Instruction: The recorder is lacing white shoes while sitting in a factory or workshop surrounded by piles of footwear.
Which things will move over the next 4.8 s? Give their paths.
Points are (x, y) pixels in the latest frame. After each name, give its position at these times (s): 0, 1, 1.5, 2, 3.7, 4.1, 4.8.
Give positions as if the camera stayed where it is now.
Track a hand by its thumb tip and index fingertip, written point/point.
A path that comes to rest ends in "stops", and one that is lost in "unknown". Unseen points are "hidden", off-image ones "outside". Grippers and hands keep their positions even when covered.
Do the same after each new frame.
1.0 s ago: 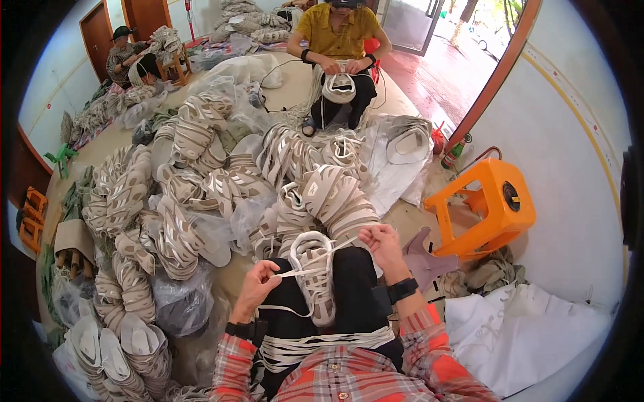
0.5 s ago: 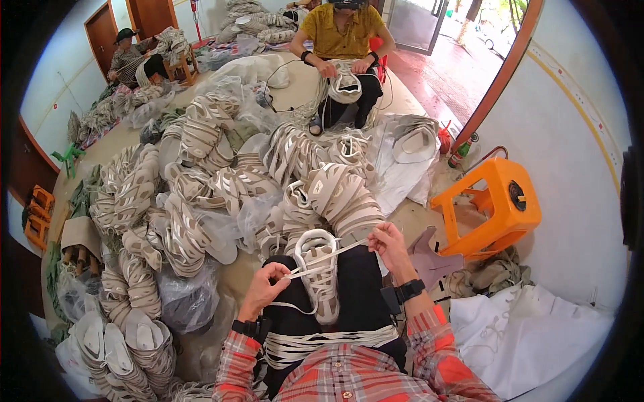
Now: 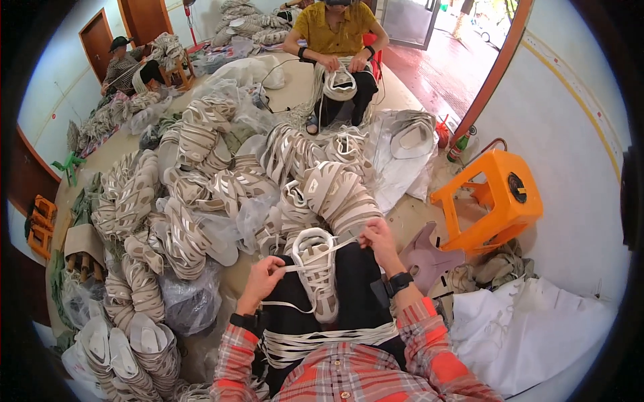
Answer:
white shoelace: (312, 263) (305, 272) (297, 280) (298, 272) (301, 269) (299, 271) (306, 262)
left hand: (285, 273)/(283, 266) (291, 286)/(288, 283) (248, 292)/(245, 293) (307, 294)/(307, 293) (296, 286)/(295, 281) (290, 300)/(285, 298) (135, 307)/(136, 301)
right hand: (369, 228)/(369, 225) (382, 270)/(376, 263) (325, 285)/(327, 282) (330, 290)/(326, 282) (328, 273)/(328, 272) (318, 286)/(313, 283) (306, 284)/(308, 285)

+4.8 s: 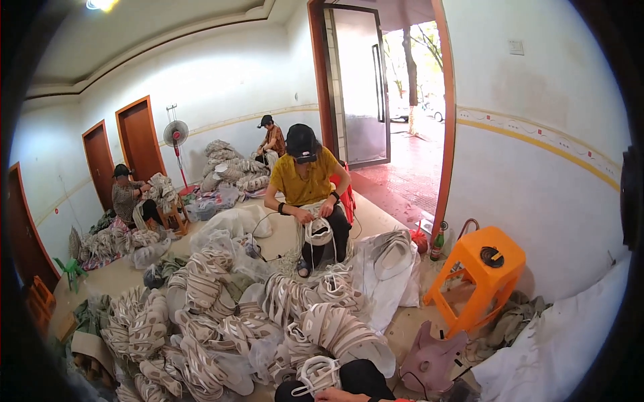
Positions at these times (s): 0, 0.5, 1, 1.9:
white shoelace: (312, 384) (307, 386) (314, 389) (313, 397)
right hand: (315, 400)/(319, 401) outside outside outside

